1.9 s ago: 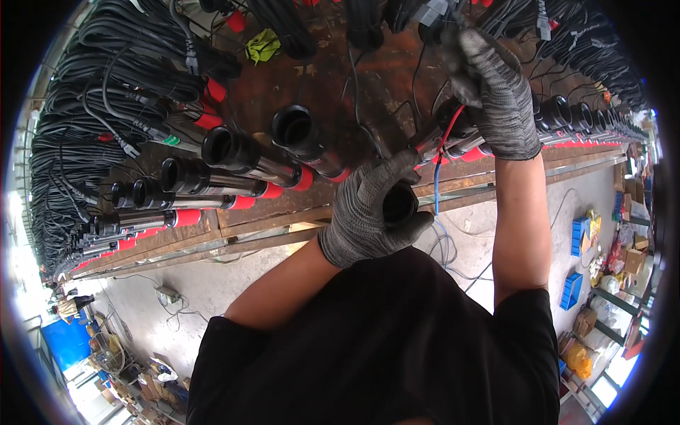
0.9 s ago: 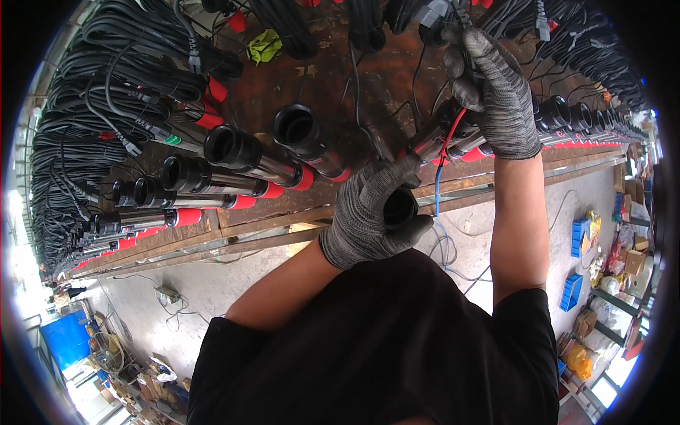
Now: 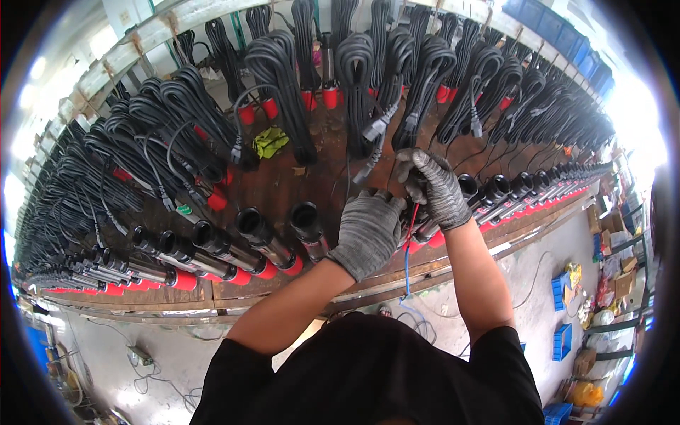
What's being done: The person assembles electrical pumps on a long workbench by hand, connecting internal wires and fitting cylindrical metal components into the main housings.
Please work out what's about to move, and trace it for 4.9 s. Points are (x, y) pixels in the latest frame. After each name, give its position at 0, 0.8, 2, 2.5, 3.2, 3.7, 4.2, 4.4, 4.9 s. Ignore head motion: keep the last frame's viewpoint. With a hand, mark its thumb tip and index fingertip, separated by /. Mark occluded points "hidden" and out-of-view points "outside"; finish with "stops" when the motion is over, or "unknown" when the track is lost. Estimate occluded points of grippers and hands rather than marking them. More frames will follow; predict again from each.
test probe with red and blue leads: (414, 217) (446, 192) (459, 201) (459, 199) (453, 191) (449, 191) (465, 189) (458, 188) (458, 197)
steel pump with black top and red base: (372, 236) (363, 234) hidden (359, 220) stops
steel pump with black top and red base: (407, 220) (407, 220) (404, 228) (405, 228) (405, 265) (401, 253) (409, 249) stops
coiled black power cord with plug: (425, 90) (426, 90) (439, 111) (441, 120) hidden hidden hidden hidden hidden
left hand: (398, 218)/(395, 205) (391, 213)/(387, 202) (417, 189)/(415, 181) (421, 191)/(420, 181) (437, 280)/(441, 267) (431, 253)/(432, 248) (439, 247)/(440, 240) (440, 251)/(444, 242) (438, 258)/(440, 245)
right hand: (419, 153)/(400, 159) (422, 128)/(422, 138) (445, 143)/(438, 143) (448, 152)/(440, 152) (446, 146)/(434, 148) (443, 161)/(442, 144) (453, 175)/(467, 150) (464, 165)/(462, 142) (458, 145)/(449, 149)

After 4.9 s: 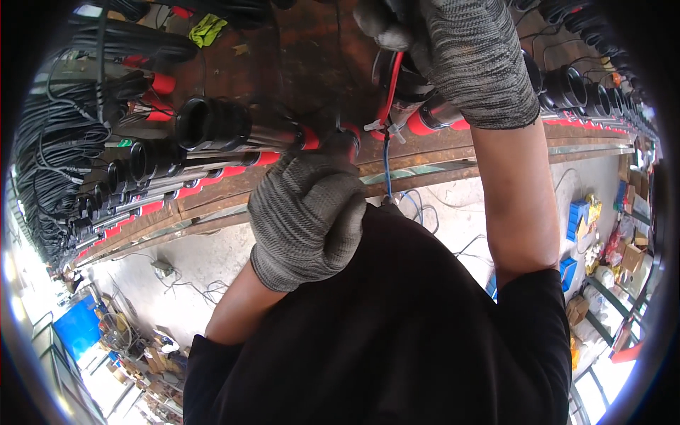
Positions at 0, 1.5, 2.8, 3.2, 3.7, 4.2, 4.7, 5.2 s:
test probe with red and blue leads: (394, 81) (394, 90) (512, 70) (433, 36) (487, 76) (473, 80) (484, 84) (478, 89)
steel pump with black top and red base: (335, 159) (335, 205) (317, 114) (312, 130) (325, 130) (307, 109) stops
steel pump with black top and red base: (396, 90) (396, 90) (396, 90) (396, 90) (396, 90) (413, 123) (418, 173) (412, 150)
left hand: (356, 199)/(354, 179) (384, 210)/(341, 143) (337, 61)/(340, 36) (325, 71)/(335, 47) (335, 71)/(336, 44) (448, 124)/(449, 94) (465, 219)/(467, 197) (455, 157)/(457, 146)

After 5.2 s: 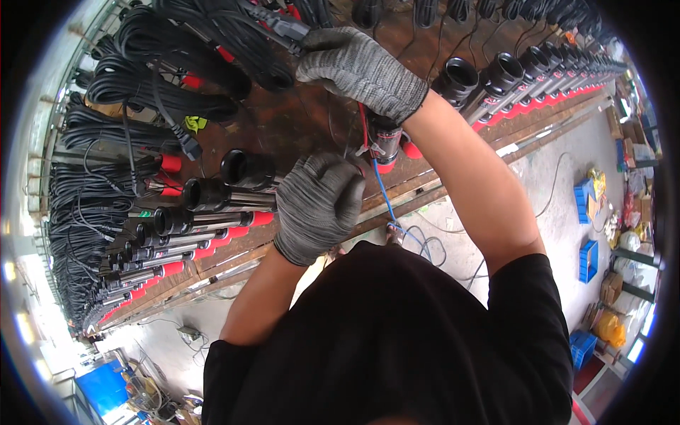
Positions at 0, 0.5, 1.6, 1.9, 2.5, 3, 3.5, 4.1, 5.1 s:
test probe with red and blue leads: (364, 124) (359, 118) (345, 112) (351, 112) (366, 115) (370, 115) (362, 119) stops
steel pump with black top and red base: (338, 186) (344, 197) (325, 192) (330, 193) (335, 212) (361, 220) (361, 218) (358, 219) (313, 155)
coiled black power cord with plug: (250, 37) hidden hidden hidden (296, 45) (293, 49) (287, 54) (292, 50) outside
left hand: (359, 181)/(355, 172) (355, 221)/(353, 205) (317, 207)/(316, 199) (328, 211)/(324, 203) (340, 216)/(333, 197) (376, 233)/(359, 191) (378, 230)/(362, 186) (379, 231)/(357, 183) (321, 141)/(311, 114)
right hand: (305, 78)/(288, 68) (295, 65)/(289, 62) (297, 64)/(294, 62) (301, 65)/(294, 62) (324, 55)/(316, 47) (328, 53)/(322, 49) (317, 52)/(320, 58) (320, 48)/(317, 48) (332, 33)/(330, 43)

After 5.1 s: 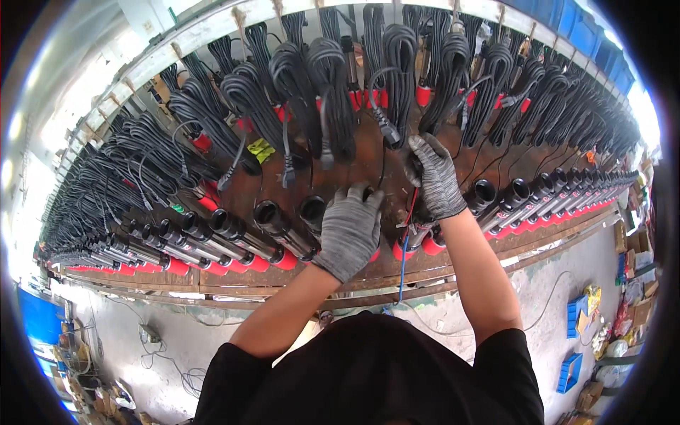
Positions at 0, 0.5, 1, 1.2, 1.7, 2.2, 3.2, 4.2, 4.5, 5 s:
test probe with red and blue leads: (412, 205) (416, 200) (464, 206) (461, 202) (464, 203) (461, 203) (466, 200) (463, 189) (464, 189) (465, 201)
steel pump with black top and red base: (414, 228) (414, 228) (414, 228) (415, 227) (411, 229) (412, 231) (401, 259) (397, 258) (403, 260) (407, 275)
coiled black power cord with plug: (446, 85) (446, 85) (452, 88) (448, 89) (449, 108) (451, 127) hidden hidden hidden (434, 133)
left hand: (376, 214)/(376, 193) (376, 213)/(379, 198) (397, 204)/(400, 188) (442, 201)/(439, 184) (442, 191)/(435, 185) (441, 188)/(435, 182) (426, 262)/(425, 256) (423, 258)/(424, 249) (434, 271)/(435, 248) (434, 270)/(426, 231)
right hand: (411, 141)/(407, 148) (382, 137)/(388, 128) (444, 150)/(442, 133) (446, 152)/(441, 145) (449, 155)/(441, 136) (448, 159)/(441, 143) (457, 152)/(455, 149) (470, 155)/(466, 148) (462, 151)/(453, 146) (466, 157)/(458, 146)

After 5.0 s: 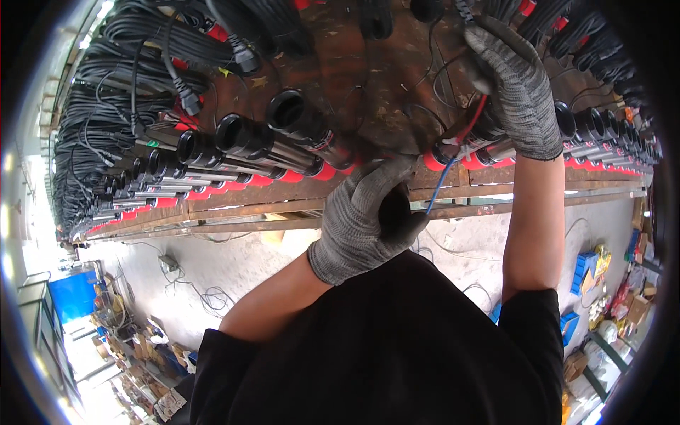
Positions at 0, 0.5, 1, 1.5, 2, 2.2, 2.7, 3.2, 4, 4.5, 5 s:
test probe with red and blue leads: (476, 115) (473, 119) (474, 118) (477, 128) (475, 114) (489, 111) (514, 84) (533, 119) (519, 131) (522, 133) (525, 132)
steel pump with black top and red base: (391, 204) (396, 205) (397, 199) (398, 179) (386, 153) (378, 150) (386, 130) (383, 135) (378, 125) stops
steel pump with black top and red base: (462, 138) (462, 138) (462, 138) (462, 138) (462, 138) (462, 138) (462, 138) (462, 138) (458, 134) (460, 137) (456, 165)
coiled black power cord with plug: (430, 11) (428, 1) outside outside outside outside outside outside hidden hidden hidden
left hand: (416, 215)/(404, 157) (423, 221)/(410, 166) (424, 218)/(407, 160) (414, 179)/(413, 133) (415, 111)/(423, 102) (402, 101)/(407, 94) (415, 109)/(418, 95) (415, 111)/(421, 95) (495, 104)/(484, 94) (490, 104)/(484, 94) (484, 189)/(495, 179)
right hand: (481, 47)/(467, 30) (480, 31)/(463, 20) (478, 33)/(463, 18) (473, 41)/(451, 47) (489, 27)/(472, 25) (512, 23)/(495, 15) outside (540, 41)/(521, 47) (489, 33)/(482, 19) (497, 44)/(491, 36) (505, 45)/(492, 29)

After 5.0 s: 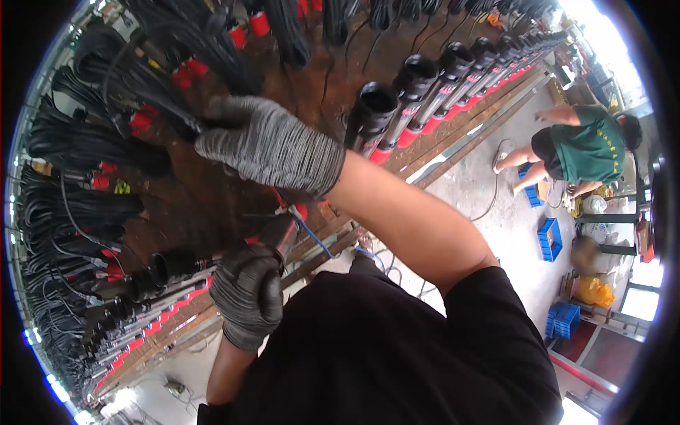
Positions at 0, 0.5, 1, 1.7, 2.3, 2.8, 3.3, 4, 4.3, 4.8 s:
test probe with red and blue leads: (279, 199) (269, 184) (265, 175) (285, 179) (281, 184) (277, 187) (277, 192) (282, 186) (247, 145) (287, 130)
steel pump with black top and red base: (271, 242) (264, 245) (266, 243) (265, 249) (274, 265) (263, 262) (263, 262) (250, 198) (243, 202) (245, 206)
coiled black power cord with plug: (202, 48) hidden hidden hidden (179, 118) (153, 114) (133, 111) (112, 67) (56, 91) (56, 91)
left hand: (273, 272)/(273, 260) (245, 270)/(249, 261) (266, 270)/(264, 264) (278, 271)/(268, 262) (289, 264)/(246, 237) (270, 256)/(229, 235) (271, 253)/(231, 232) (268, 186)/(259, 159) (251, 176)/(244, 167) (248, 170)/(241, 162)
right hand: (201, 148)/(197, 131) (199, 139)/(194, 134) (209, 133)/(206, 132) (242, 137)/(224, 120) (225, 119)/(227, 116) (223, 110)/(230, 109) (227, 112)/(230, 113) (230, 108)/(230, 119) (141, 91)/(150, 42) (199, 55)/(203, 35)

